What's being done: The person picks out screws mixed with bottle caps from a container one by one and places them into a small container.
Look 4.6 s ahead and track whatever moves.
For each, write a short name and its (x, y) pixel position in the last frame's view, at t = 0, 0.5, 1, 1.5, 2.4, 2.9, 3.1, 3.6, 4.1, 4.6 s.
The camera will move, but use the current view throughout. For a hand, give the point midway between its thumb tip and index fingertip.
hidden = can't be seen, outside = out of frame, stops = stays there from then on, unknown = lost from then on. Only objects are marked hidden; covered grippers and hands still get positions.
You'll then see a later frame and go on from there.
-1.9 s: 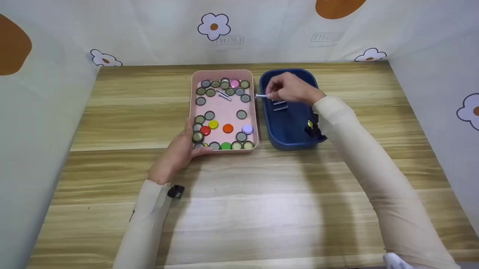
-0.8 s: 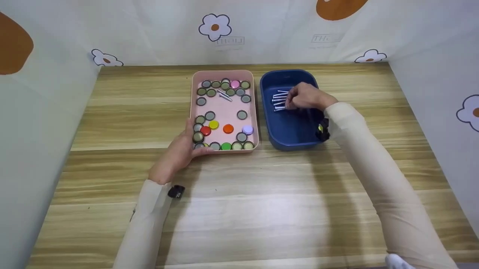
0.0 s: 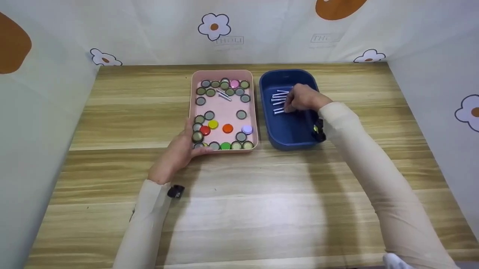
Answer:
right hand: (283, 113) (280, 110) (269, 104) (260, 98) (234, 99) (231, 95) (229, 95) (223, 97) (224, 98) (227, 100)

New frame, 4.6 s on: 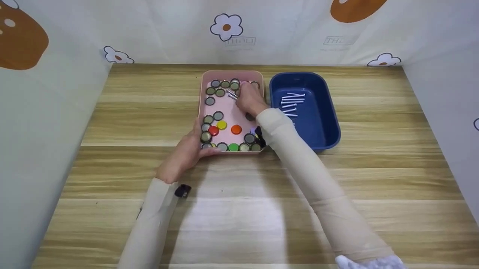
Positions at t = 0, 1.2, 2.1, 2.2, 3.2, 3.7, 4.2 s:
silver screw: (233, 97) (233, 97) (233, 98) (233, 97) (240, 97) (252, 94) (261, 98)
right hand: (237, 101) (235, 100) (238, 96) (238, 97) (245, 98) (258, 99) (265, 100)

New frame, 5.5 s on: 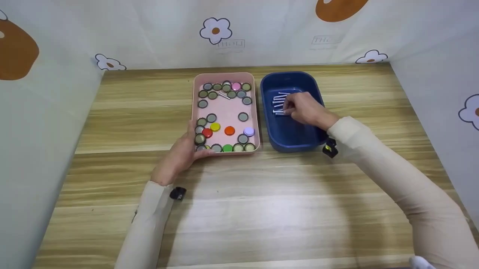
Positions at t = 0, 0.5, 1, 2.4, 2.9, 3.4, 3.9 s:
right hand: (283, 113) (289, 113) (288, 116) (287, 119) (285, 115) (282, 108) (266, 100)

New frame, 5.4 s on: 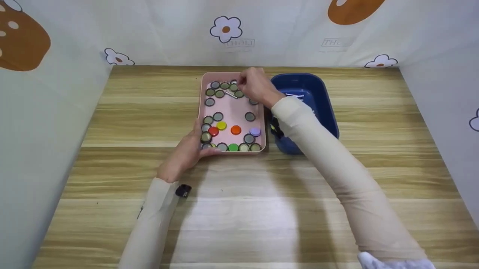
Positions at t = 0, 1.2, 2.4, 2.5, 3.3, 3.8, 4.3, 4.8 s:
silver screw: (231, 95) (231, 95) (228, 97) (228, 97) (227, 101) (227, 101) (231, 96) (240, 94)
right hand: (236, 89) (231, 97) (231, 96) (230, 97) (227, 100) (228, 100) (230, 98) (243, 93)

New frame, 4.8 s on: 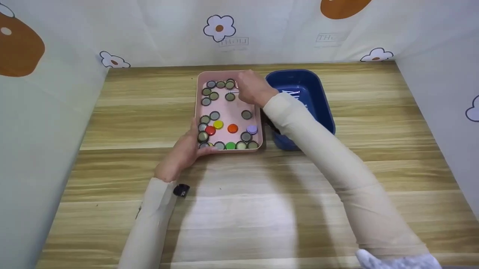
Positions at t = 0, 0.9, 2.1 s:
silver screw: (235, 92) (264, 100) hidden
right hand: (238, 91) (268, 101) unknown

